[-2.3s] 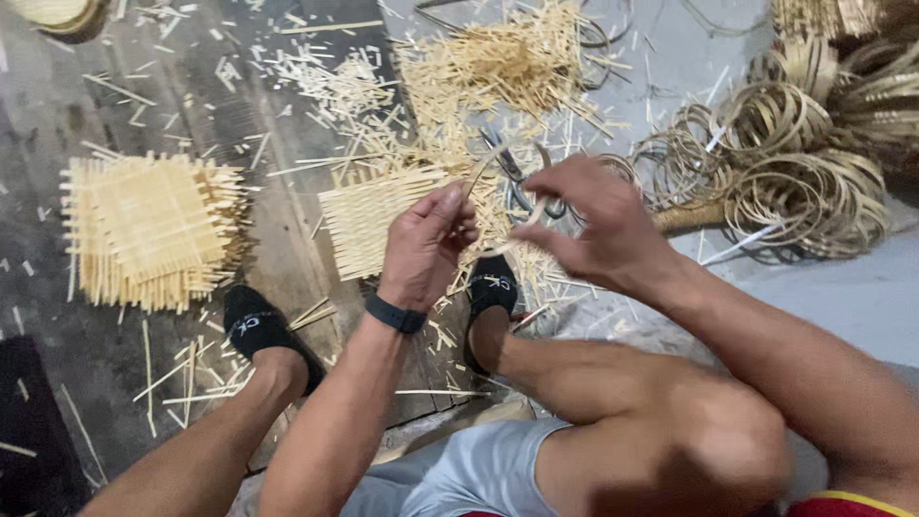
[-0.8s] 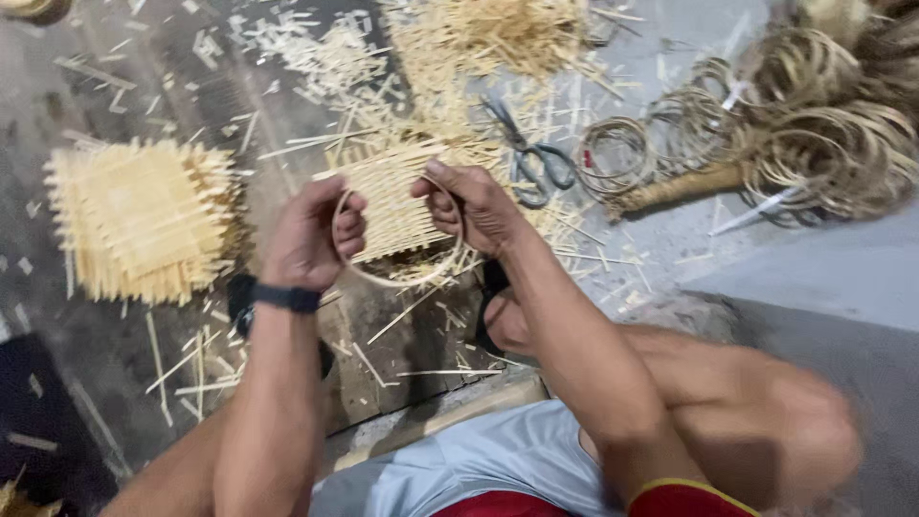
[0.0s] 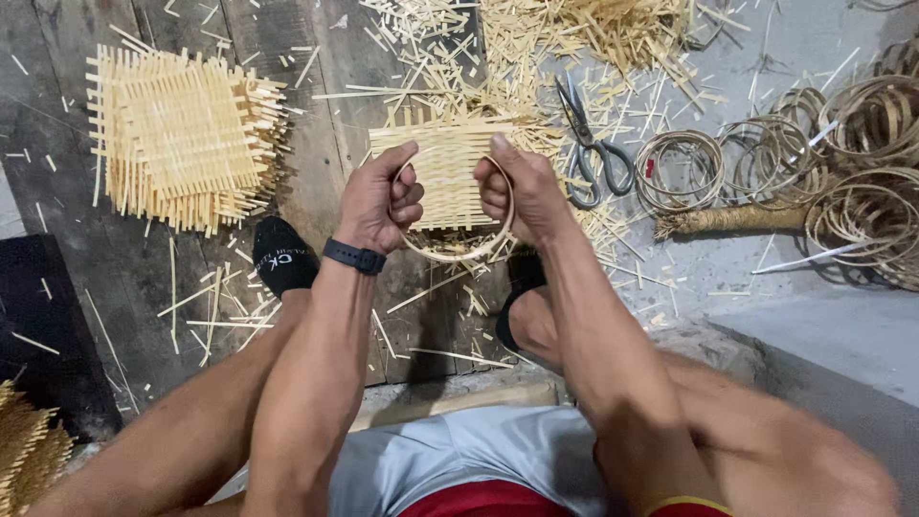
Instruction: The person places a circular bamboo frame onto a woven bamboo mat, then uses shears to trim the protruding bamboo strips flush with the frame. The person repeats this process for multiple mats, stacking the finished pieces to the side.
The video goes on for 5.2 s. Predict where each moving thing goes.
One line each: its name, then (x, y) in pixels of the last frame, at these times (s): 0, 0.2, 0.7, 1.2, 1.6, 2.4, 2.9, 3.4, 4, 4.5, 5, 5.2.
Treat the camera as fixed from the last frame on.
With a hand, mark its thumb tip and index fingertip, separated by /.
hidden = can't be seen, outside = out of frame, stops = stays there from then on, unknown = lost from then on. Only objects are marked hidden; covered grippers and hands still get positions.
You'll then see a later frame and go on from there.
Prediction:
circular bamboo frame: (452, 204) (436, 193) (439, 186) (435, 181) (436, 178) (440, 175) (440, 179) (441, 175) (426, 105) (419, 173) (412, 176) (411, 173)
woven bamboo mat: (448, 172) (448, 172) (448, 172) (448, 172) (448, 172) (448, 172) (448, 172) (454, 155) (442, 81) (436, 147) (429, 152) (428, 150)
left hand: (407, 147)/(396, 168) (389, 137)/(391, 165) (391, 170)/(387, 161) (393, 178)/(383, 172) (396, 178)/(386, 170) (398, 174)/(389, 167) (399, 179)/(392, 173) (414, 137)/(369, 98) (399, 82)/(385, 67) (396, 148)/(380, 151) (384, 153)/(370, 169) (384, 151)/(356, 147)
right hand: (500, 135)/(497, 172) (517, 144)/(487, 171) (476, 172)/(482, 168) (476, 165)/(480, 161) (478, 161)/(480, 158) (479, 160)/(484, 160) (482, 156)/(488, 155) (488, 161)/(526, 138) (474, 82)/(481, 74) (464, 148)/(468, 140) (457, 153)/(465, 148) (458, 152)/(469, 148)

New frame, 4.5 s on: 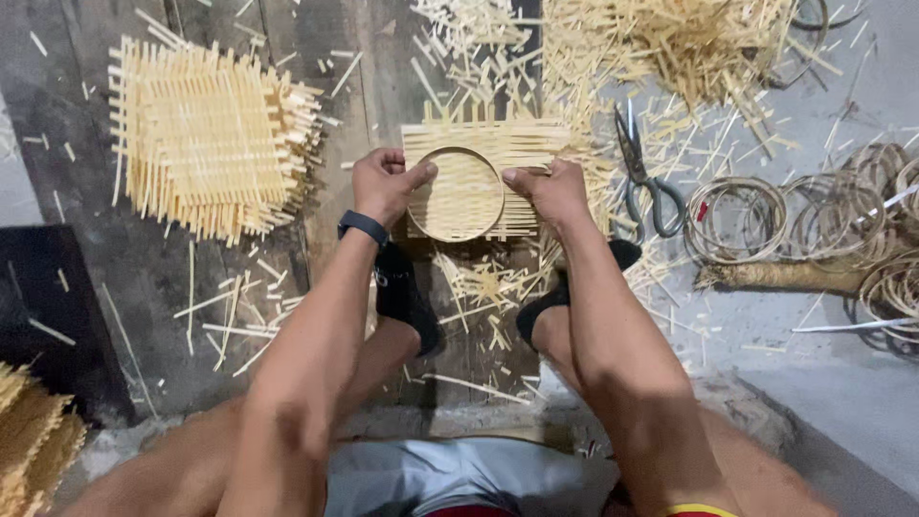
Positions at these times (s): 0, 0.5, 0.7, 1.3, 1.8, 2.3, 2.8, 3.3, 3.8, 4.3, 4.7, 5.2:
circular bamboo frame: (455, 194) (447, 196) (447, 194) (446, 194) (462, 181) (460, 181) (458, 175) (457, 172) (462, 174) (463, 176) (466, 181) (470, 183)
left hand: (433, 165)/(415, 165) (420, 168)/(402, 182) (420, 169)/(391, 159) (401, 179)/(392, 179) (415, 180)/(407, 174) (416, 180)/(410, 178) (412, 175)/(402, 171) (411, 173)/(403, 164) (416, 171)/(406, 165) (419, 167)/(411, 159) (449, 127)/(442, 115) (468, 130)/(465, 129)
right hand: (506, 175)/(512, 165) (498, 179)/(507, 173) (500, 178)/(511, 173) (495, 184)/(498, 176) (505, 173)/(511, 165) (505, 175)/(512, 164) (502, 170)/(511, 160) (500, 164)/(506, 152) (506, 166)/(512, 157) (508, 167)/(513, 160) (499, 197)/(500, 213) (463, 226)/(459, 245)

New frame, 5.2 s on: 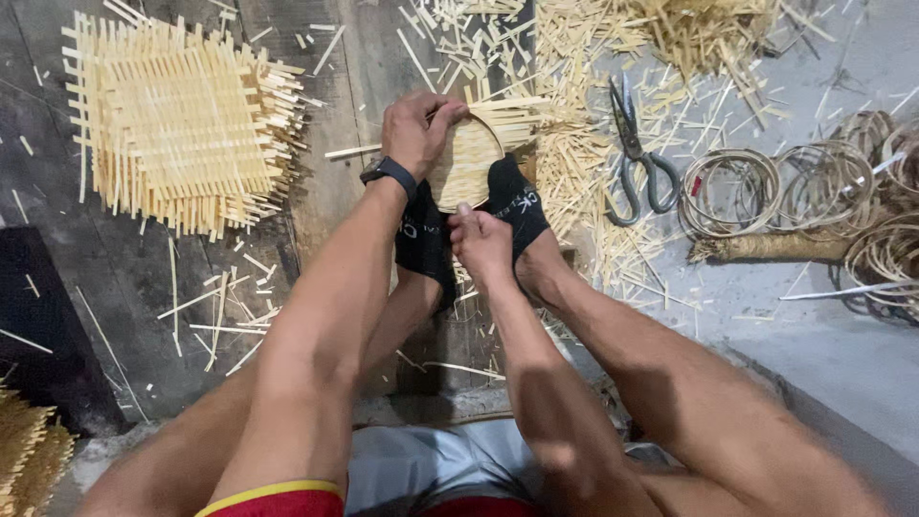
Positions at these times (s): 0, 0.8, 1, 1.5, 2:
woven bamboo mat: (474, 152) (474, 152) (474, 152) (499, 170) hidden
round wooden block: hidden hidden hidden (481, 163) (452, 175)
left hand: (459, 104)/(455, 103) (464, 101)/(457, 106) (461, 93)/(453, 95) (462, 189)/(474, 189) (477, 194)/(460, 140)
right hand: (456, 206)/(453, 226) (492, 130)/(497, 149) (500, 123)/(505, 135) (695, 175)/(709, 161) (608, 203)/(624, 179)

